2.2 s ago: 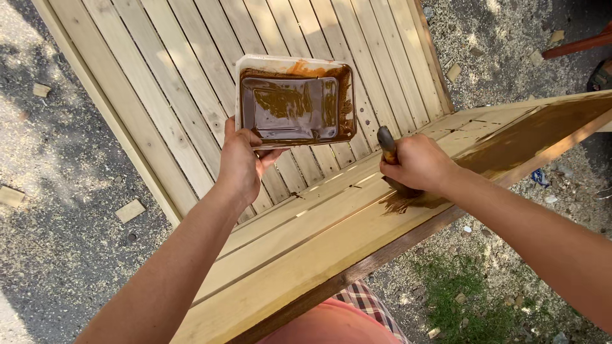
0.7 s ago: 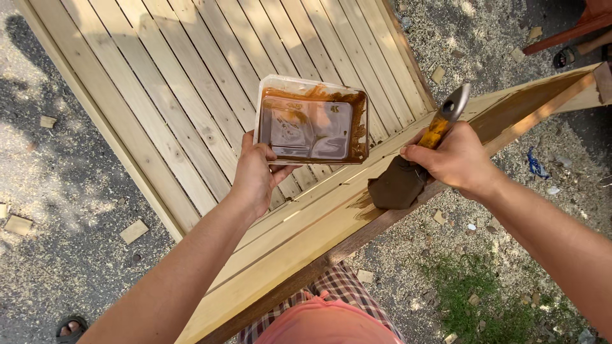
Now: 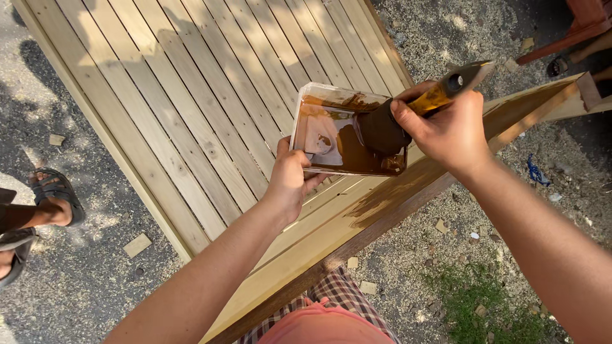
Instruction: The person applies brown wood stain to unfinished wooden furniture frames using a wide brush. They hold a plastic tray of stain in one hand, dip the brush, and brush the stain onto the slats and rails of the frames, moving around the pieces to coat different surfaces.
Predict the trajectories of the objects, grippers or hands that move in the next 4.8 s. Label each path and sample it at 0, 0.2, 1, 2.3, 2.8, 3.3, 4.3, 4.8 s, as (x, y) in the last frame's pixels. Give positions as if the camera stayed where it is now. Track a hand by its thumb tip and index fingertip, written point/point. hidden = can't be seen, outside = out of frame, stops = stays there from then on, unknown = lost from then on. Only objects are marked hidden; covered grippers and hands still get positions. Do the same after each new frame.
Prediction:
clear plastic stain tray: (349, 131) (347, 130) (322, 110) (311, 122) (346, 121) (360, 114) (379, 107) (374, 103)
wide brush with yellow and gray handle: (421, 107) (496, 106) (423, 140) (431, 122) (434, 123) (485, 83) (526, 80) (425, 114)
left hand: (306, 161)/(308, 138) (307, 158)/(307, 139) (283, 146)/(284, 122) (274, 153)/(274, 131) (312, 148)/(303, 127) (330, 141)/(323, 119) (350, 131)/(344, 113) (345, 129)/(341, 111)
right hand: (395, 107)/(402, 101) (465, 94)/(469, 97) (413, 139)/(429, 144) (423, 127)/(443, 121) (422, 123)/(434, 126) (472, 86)/(485, 89) (516, 84)/(531, 87) (420, 116)/(429, 113)

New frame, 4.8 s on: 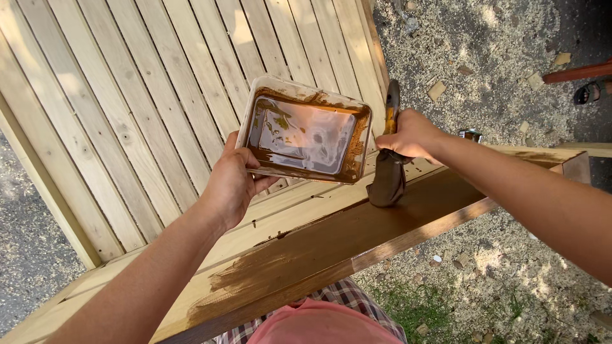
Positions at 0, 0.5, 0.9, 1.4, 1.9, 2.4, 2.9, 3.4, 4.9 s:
clear plastic stain tray: (305, 131) (306, 122) (292, 121) (310, 131) (290, 142) (194, 169) (110, 194) (122, 199) (102, 183)
wide brush with yellow and gray handle: (389, 143) (434, 138) (505, 111) (465, 129) (492, 127) (297, 196) (176, 246) (401, 169) (279, 182)
left hand: (255, 162)/(262, 133) (259, 154)/(263, 123) (244, 155)/(248, 123) (264, 160)/(271, 134) (235, 173)/(231, 143) (131, 210)/(138, 166) (45, 240)/(69, 197) (57, 241)/(77, 195) (44, 230)/(62, 188)
right hand: (382, 145)/(395, 143) (429, 143)/(445, 141) (492, 113)/(512, 118) (453, 135)/(453, 135) (481, 139)/(515, 149) (279, 210)/(294, 202) (158, 252)/(174, 253) (389, 174)/(419, 180) (270, 191)/(288, 187)

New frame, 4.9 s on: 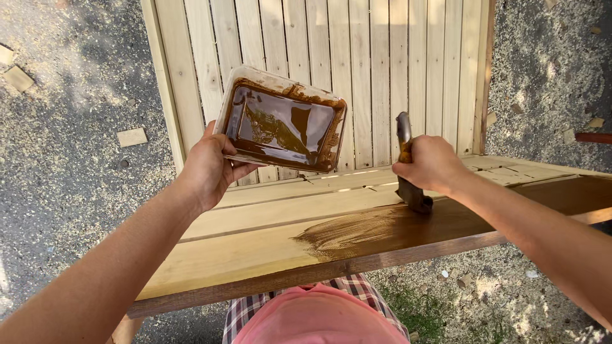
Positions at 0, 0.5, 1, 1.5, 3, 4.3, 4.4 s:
clear plastic stain tray: (281, 120) (292, 113) (301, 108) (305, 101) (93, 68) (122, 116) (122, 118)
wide brush with yellow and gray handle: (408, 163) (435, 160) (416, 93) (440, 90) (191, 198) (317, 176) (304, 175)
left hand: (231, 149)/(236, 116) (244, 139)/(248, 110) (254, 137)/(241, 109) (259, 132)/(249, 102) (35, 117)/(72, 104) (76, 166)/(101, 144) (75, 170)/(95, 147)
right hand: (399, 169)/(415, 170) (424, 162)/(440, 167) (386, 88)/(392, 89) (406, 87)/(413, 86) (177, 187)/(186, 196) (303, 168)/(309, 175) (283, 167)/(289, 175)

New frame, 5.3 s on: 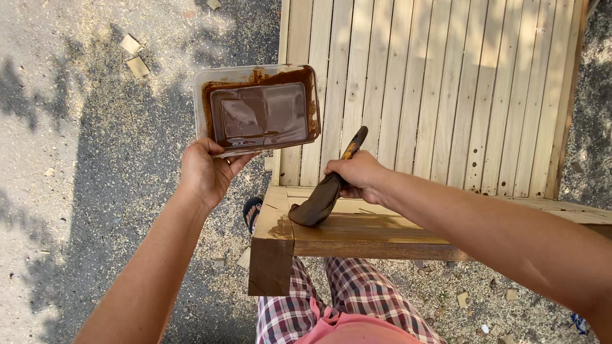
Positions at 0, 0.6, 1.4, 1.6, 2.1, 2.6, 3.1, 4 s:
clear plastic stain tray: (258, 109) (342, 124) (410, 161) (418, 171) (436, 216) (429, 199) (426, 195) (417, 214)
wide brush with yellow and gray handle: (333, 177) (533, 225) (481, 286) (527, 243) outside (419, 343) outside outside
left hand: (219, 147)/(224, 124) (286, 138)/(298, 108) (359, 143)/(378, 129) (372, 145)/(390, 138) (393, 177)/(410, 173) (389, 163)/(405, 159) (388, 155)/(405, 156) (382, 171)/(398, 173)
right hand: (327, 169)/(333, 174) (519, 213)/(536, 236) (475, 277)/(481, 304) (525, 217)/(526, 225) (536, 324)/(527, 331) (431, 320)/(430, 338) outside outside

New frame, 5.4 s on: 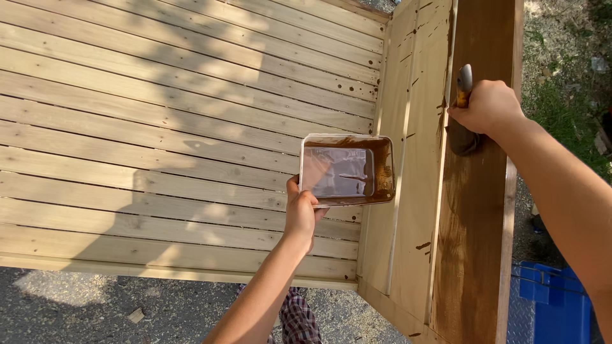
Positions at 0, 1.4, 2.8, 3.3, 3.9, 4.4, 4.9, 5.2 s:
clear plastic stain tray: (347, 170) (354, 165) (384, 178) (391, 178) (376, 175) (379, 183) (391, 204) (390, 209)
wide brush with yellow and gray handle: (463, 108) (451, 153) (516, 172) (539, 171) (461, 254) (487, 208) (490, 259) (493, 227)
left hand: (313, 200)/(308, 176) (320, 194)/(317, 173) (343, 202)/(343, 180) (352, 203)/(349, 178) (340, 203)/(337, 180) (342, 211)/(338, 187) (350, 226)/(348, 204) (346, 228)/(345, 207)
right hand: (446, 115)/(473, 117) (439, 161)/(459, 166) (492, 164)/(497, 169) (519, 161)/(521, 168) (451, 247)/(462, 249) (474, 204)/(484, 209) (473, 252)/(483, 252) (476, 233)/(486, 232)

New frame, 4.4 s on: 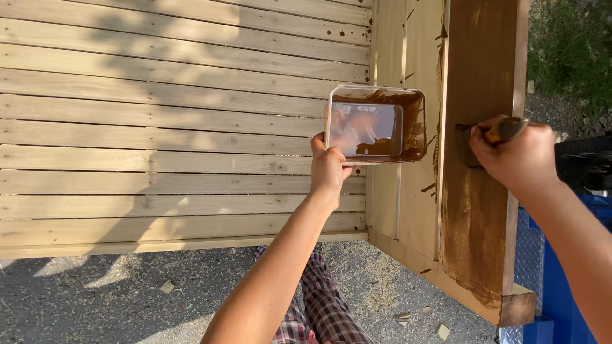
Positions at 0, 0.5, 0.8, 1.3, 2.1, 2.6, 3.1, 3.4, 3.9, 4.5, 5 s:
clear plastic stain tray: (376, 125) (391, 145) (390, 150) (389, 162) (373, 160) (372, 161) (373, 172) (371, 178) (364, 190) (366, 197) (363, 195)
wide brush with yellow and gray handle: (491, 136) (495, 186) (498, 154) (527, 164) (443, 178) (454, 159) (438, 224) (453, 204) (450, 225) (461, 180) (440, 202)
left hand: (340, 159)/(334, 135) (351, 173)/(347, 152) (347, 175)/(344, 155) (349, 190)/(345, 166) (338, 194)/(329, 169) (339, 198)/(329, 170) (340, 205)/(331, 180) (334, 212)/(326, 187) (332, 227)/(322, 198) (334, 233)/(323, 204) (331, 232)/(320, 204)
right hand: (477, 133)/(487, 137) (477, 181)/(487, 180) (480, 162)/(491, 160) (504, 156)/(510, 157) (436, 177)/(456, 175) (439, 165)/(454, 170) (430, 215)/(443, 214) (439, 209)/(461, 211) (448, 222)/(473, 221) (445, 184)/(468, 185) (429, 204)/(453, 199)

